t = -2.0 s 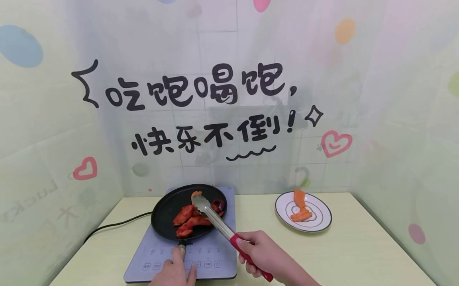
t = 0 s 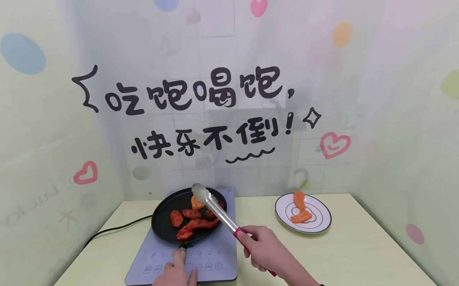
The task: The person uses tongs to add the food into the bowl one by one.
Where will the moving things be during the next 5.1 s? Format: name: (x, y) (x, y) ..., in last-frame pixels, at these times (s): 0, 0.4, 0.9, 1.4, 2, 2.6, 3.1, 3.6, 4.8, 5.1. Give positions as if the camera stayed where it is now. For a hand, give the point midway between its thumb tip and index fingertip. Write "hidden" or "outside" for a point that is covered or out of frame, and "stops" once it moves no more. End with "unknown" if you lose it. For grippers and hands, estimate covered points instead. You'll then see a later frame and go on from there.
metal tongs with red handle: (229, 224) (257, 234) (310, 231) (338, 236) (340, 235) (322, 237) (320, 242) (318, 242) (320, 243) (318, 247)
orange salmon slice: (301, 217) (301, 217) (301, 217) (301, 217) (301, 217) (297, 211) (297, 212) (299, 211) (303, 208) (303, 208)
right hand: (229, 235) (257, 246) (311, 249) (341, 250) (348, 253) (321, 256) (314, 252) (306, 243) stops

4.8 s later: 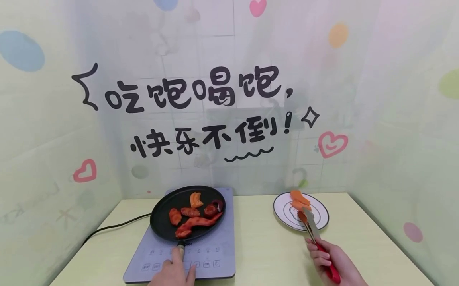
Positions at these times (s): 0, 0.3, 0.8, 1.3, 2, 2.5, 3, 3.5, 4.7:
metal tongs with red handle: (317, 241) (316, 245) (334, 238) (335, 236) (341, 236) (335, 239) (331, 241) (326, 237) (291, 228)
orange salmon slice: (301, 206) (301, 206) (301, 206) (301, 206) (301, 206) (289, 207) (287, 205) (288, 203) (286, 197)
right hand: (305, 237) (303, 238) (323, 233) (327, 236) (333, 236) (327, 241) (323, 242) (318, 239) (282, 227)

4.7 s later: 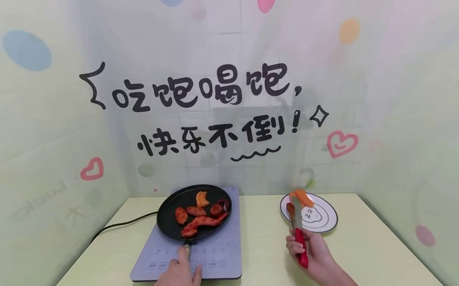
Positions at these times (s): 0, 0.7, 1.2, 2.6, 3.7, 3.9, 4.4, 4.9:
metal tongs with red handle: (298, 230) (298, 229) (294, 227) (237, 219) (229, 217) (230, 216) (230, 212) (230, 208)
orange salmon slice: (293, 198) (296, 197) (288, 193) (218, 181) (210, 191) (210, 193) stops
right hand: (290, 228) (289, 226) (286, 218) (226, 221) (220, 220) (221, 217) (222, 213) (221, 209)

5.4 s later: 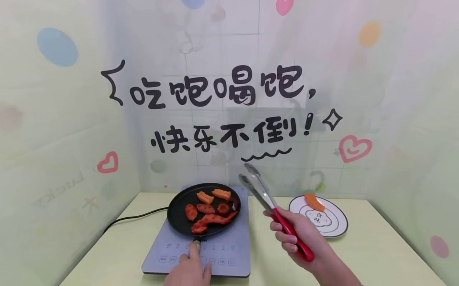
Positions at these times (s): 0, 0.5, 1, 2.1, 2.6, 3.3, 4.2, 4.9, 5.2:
metal tongs with red handle: (274, 210) (303, 204) (297, 222) (302, 226) (297, 218) (263, 197) (232, 212) (216, 201) (209, 202)
orange salmon slice: (314, 202) (314, 202) (314, 202) (315, 202) (308, 178) (248, 148) (197, 188) (185, 189) (182, 196)
right hand: (264, 210) (294, 200) (292, 213) (291, 224) (287, 217) (260, 213) (242, 227) (224, 210) (215, 212)

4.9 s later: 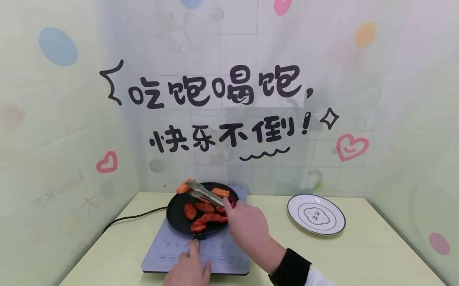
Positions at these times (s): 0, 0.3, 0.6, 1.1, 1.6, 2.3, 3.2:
metal tongs with red handle: (215, 199) (208, 201) (208, 202) (207, 204) (206, 212) (205, 205) hidden
orange salmon slice: (184, 188) (181, 195) (184, 197) (183, 198) (182, 206) (183, 200) hidden
right hand: (223, 209) (214, 211) (212, 211) (209, 211) (211, 221) (210, 213) unknown

